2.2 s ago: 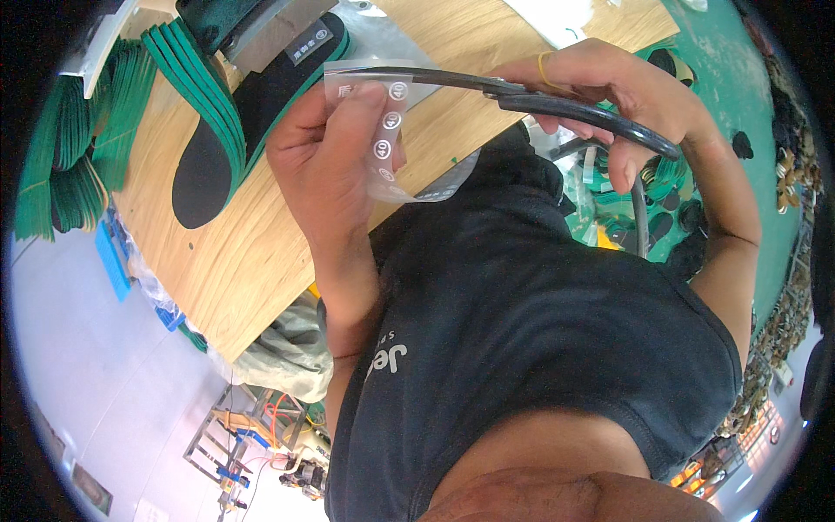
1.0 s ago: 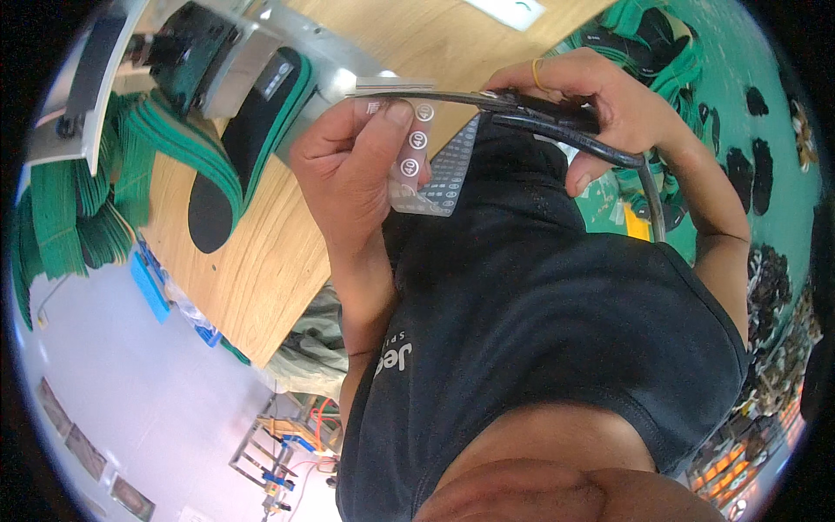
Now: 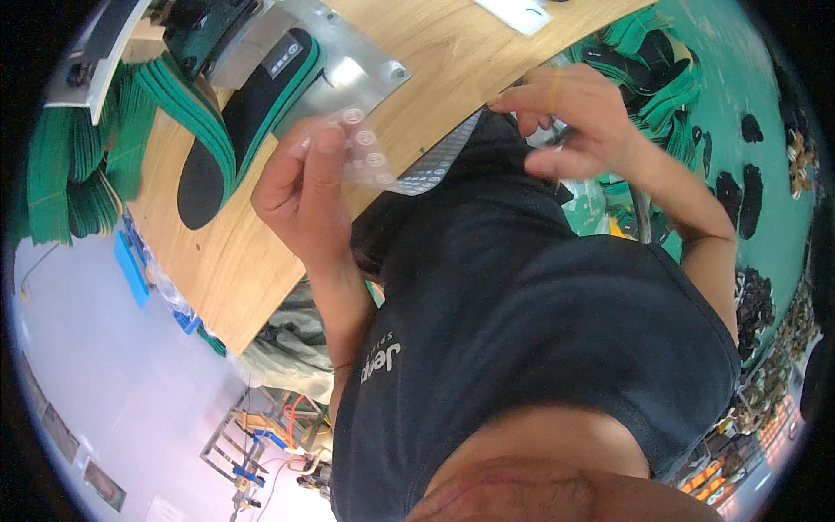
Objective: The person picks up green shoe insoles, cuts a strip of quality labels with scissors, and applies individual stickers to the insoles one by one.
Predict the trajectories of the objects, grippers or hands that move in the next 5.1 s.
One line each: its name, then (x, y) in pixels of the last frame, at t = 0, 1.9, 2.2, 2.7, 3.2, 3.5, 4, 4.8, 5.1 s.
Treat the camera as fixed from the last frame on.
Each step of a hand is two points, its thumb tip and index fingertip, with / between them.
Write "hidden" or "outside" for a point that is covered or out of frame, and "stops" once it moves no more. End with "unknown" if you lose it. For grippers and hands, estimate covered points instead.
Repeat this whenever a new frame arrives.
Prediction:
clear strip of white labels: (376, 164) (324, 153) (333, 135) (347, 121) (305, 154) (303, 356) (348, 125) stops
stack of black and green insoles with logos: (235, 130) (205, 153) (204, 168) (213, 137) (212, 142) (212, 146) (214, 138) stops
yellow rubber band: (556, 91) (343, 106) (339, 78) (338, 60) (301, 94) (307, 298) (351, 48) hidden hidden
blank translucent backing strip: hidden (223, 124) (223, 138) (250, 127) (235, 126) hidden hidden hidden hidden
left hand: (320, 129)/(337, 116) (158, 170)/(152, 149) (154, 186)/(148, 155) (194, 132)/(170, 117) (182, 142)/(166, 119) (177, 140)/(160, 108) (187, 137)/(157, 105) (194, 142)/(160, 118) (200, 141)/(163, 115)
right hand: (510, 176)/(491, 106) (334, 144)/(342, 137) (331, 112)/(342, 121) (329, 85)/(340, 101) (287, 136)/(290, 130) (328, 315)/(329, 302) (338, 76)/(350, 92) (331, 73)/(352, 91) (331, 75)/(349, 92)

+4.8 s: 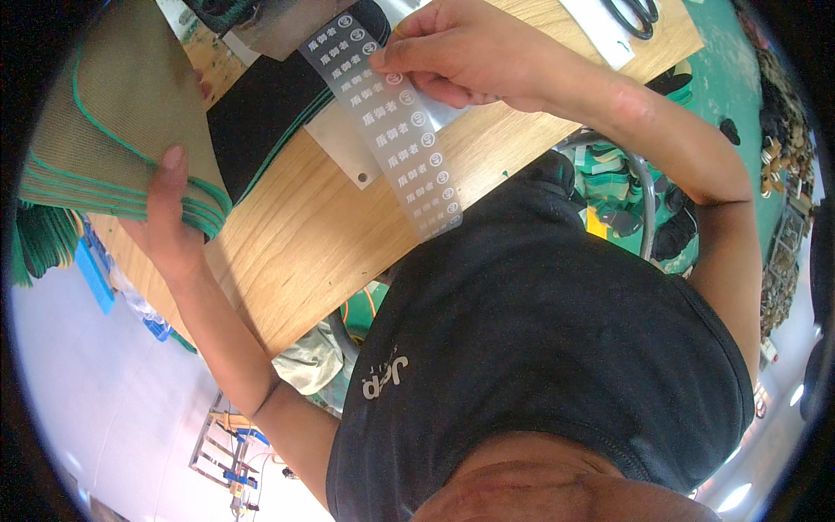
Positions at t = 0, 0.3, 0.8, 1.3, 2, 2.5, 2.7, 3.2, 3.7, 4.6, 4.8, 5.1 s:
clear strip of white labels: (394, 130) (394, 131) (392, 132) (393, 132) (392, 132) (398, 135) (399, 140) (388, 185) (396, 126) stops
stack of black and green insoles with logos: (206, 137) (208, 137) (205, 132) (206, 127) (206, 127) (211, 120) (249, 97) (238, 92) (201, 140) stops
yellow rubber band: hidden hidden hidden hidden hidden hidden hidden (414, 126) (397, 26) hidden hidden hidden
left hand: (178, 146)/(126, 111) (186, 144)/(130, 107) (184, 143)/(134, 105) (188, 142)/(133, 99) (189, 141)/(138, 101) (222, 136)/(182, 109) (275, 129)/(211, 65) (244, 132)/(215, 105) (160, 167)/(137, 151) (176, 160)/(140, 140) (170, 150)/(141, 140) (172, 150)/(146, 140)
right hand: (380, 60)/(406, 88) (383, 63)/(406, 90) (382, 67)/(405, 94) (383, 64)/(407, 93) (379, 65)/(407, 94) (383, 65)/(415, 96) (384, 64)/(417, 97) (404, 166)/(429, 179) (382, 51)/(410, 77) (384, 52)/(416, 82) stops

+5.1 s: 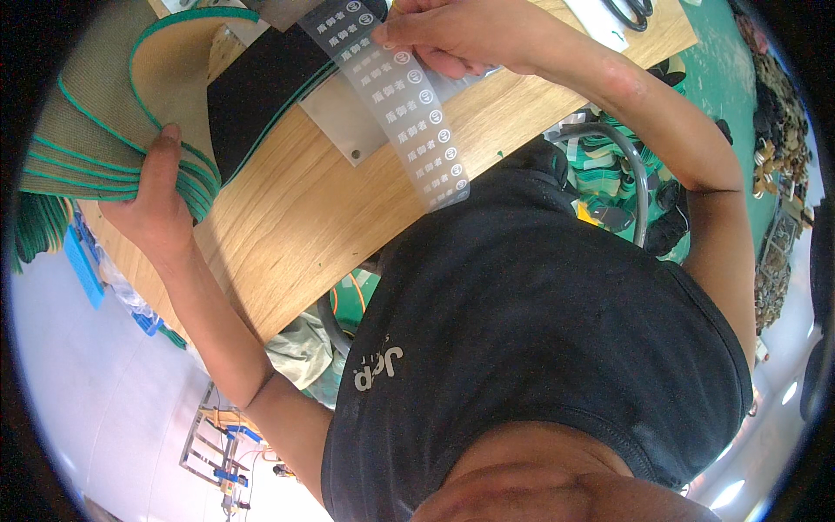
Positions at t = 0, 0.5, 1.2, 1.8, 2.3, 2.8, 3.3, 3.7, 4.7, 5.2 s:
clear strip of white labels: (397, 104) (411, 114) (431, 96) (401, 105) (408, 112) (404, 112) (403, 112) (397, 107) (406, 104) (406, 102)
stack of black and green insoles with logos: (202, 115) (208, 117) (226, 78) (199, 124) (195, 122) (234, 73) (195, 124) (190, 130) (199, 121) (198, 118)
left hand: (167, 124)/(141, 115) (193, 120)/(164, 108) (238, 107)/(206, 98) (165, 135)/(120, 114) (160, 132)/(115, 120) (265, 112)/(209, 58) (172, 130)/(135, 118) (158, 150)/(113, 132) (168, 137)/(129, 124) (177, 132)/(140, 119)
right hand: (387, 30)/(419, 58) (387, 26)/(425, 57) (434, 36)/(451, 69) (392, 28)/(416, 55) (389, 28)/(415, 56) (399, 28)/(421, 58) (387, 39)/(409, 66) (381, 38)/(401, 62) (382, 34)/(405, 58) (383, 34)/(407, 60)

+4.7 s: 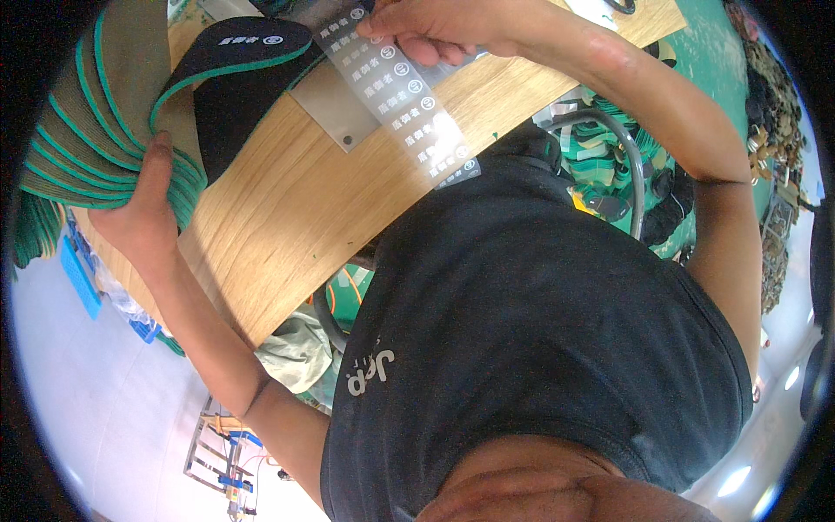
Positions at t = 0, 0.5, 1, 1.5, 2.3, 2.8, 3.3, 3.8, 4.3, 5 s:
clear strip of white labels: (398, 97) (399, 94) (409, 80) (405, 47) (399, 8) (521, 138) stops
stack of black and green insoles with logos: (189, 117) (189, 114) (181, 106) (188, 183) (187, 173) (182, 278) (176, 309) (198, 259) (190, 279) (233, 372)
yellow rubber band: hidden hidden hidden hidden hidden hidden hidden (146, 231) (137, 262) (152, 350)
left hand: (159, 134)/(120, 123) (167, 128)/(131, 117) (180, 137)/(150, 121) (196, 211)/(171, 158) (179, 260)/(139, 229) (142, 276)/(110, 270) (183, 315)/(154, 332) (256, 353)/(119, 344) (235, 286)/(123, 303) (148, 385)/(120, 355)
right hand: (373, 23)/(397, 46) (374, 23)/(400, 48) outside/(426, 25) unknown

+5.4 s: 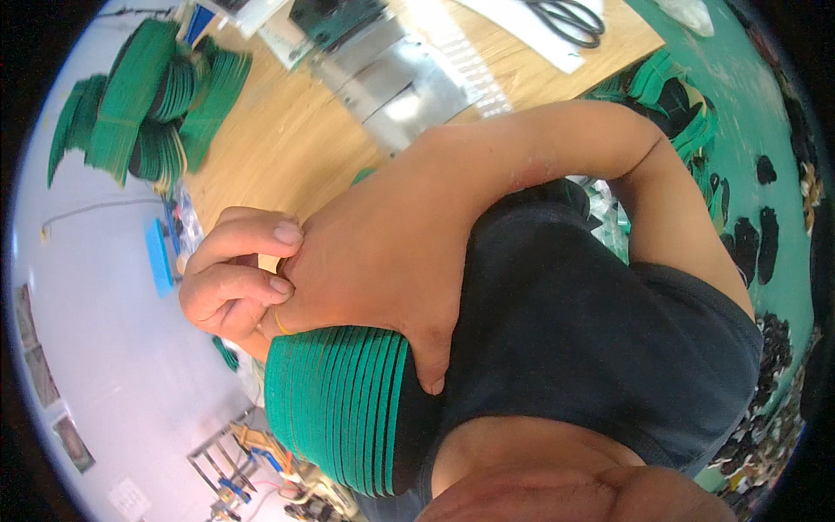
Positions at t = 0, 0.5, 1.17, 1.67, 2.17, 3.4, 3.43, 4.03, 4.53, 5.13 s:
stack of black and green insoles with logos: (350, 385) (486, 23) (589, 7) outside (679, 49) hidden hidden hidden hidden hidden
yellow rubber band: (278, 317) (285, 21) outside (508, 25) hidden hidden hidden hidden hidden hidden
stack of plain green and black insoles: hidden hidden hidden hidden hidden (91, 120) (92, 123) (109, 128) (319, 214) (303, 213)
banded bundle of green insoles: hidden hidden hidden hidden hidden (68, 146) (69, 148) (85, 176) (268, 231) (266, 231)
left hand: (278, 288)/(274, 288) (257, 70)/(271, 64) (560, 62)/outside (536, 45)/outside (590, 68)/(605, 19) (53, 148)/(63, 137) (55, 146)/(65, 135) (68, 140)/(68, 126) (233, 245)/(208, 236) (283, 232)/(238, 220)
right hand: (421, 398)/(293, 374) (531, 53)/outside unknown

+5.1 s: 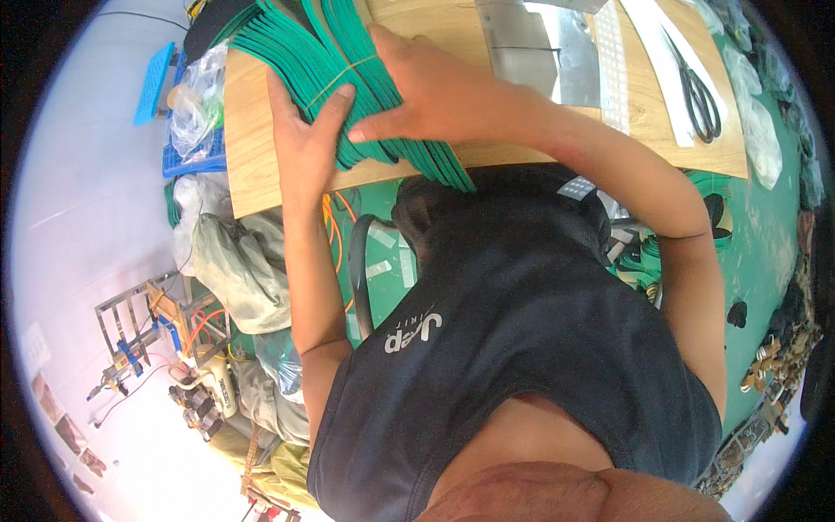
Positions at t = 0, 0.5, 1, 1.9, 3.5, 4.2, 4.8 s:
stack of plain green and black insoles: (381, 85) (385, 131) (421, 125) (420, 100) (408, 56) (388, 79) (401, 93)
banded bundle of green insoles: (317, 81) (310, 118) (317, 138) (303, 139) outside stops
left hand: (347, 90)/(294, 52) (354, 129)/(303, 88) (347, 140)/(296, 98) (325, 161)/(258, 109) unknown
right hand: (361, 129)/(373, 49) (372, 170)/(374, 83) (402, 147)/(370, 92) (405, 124)/(390, 68) (440, 89)/(416, 33) (446, 100)/(427, 28) (484, 105)/(480, 49)

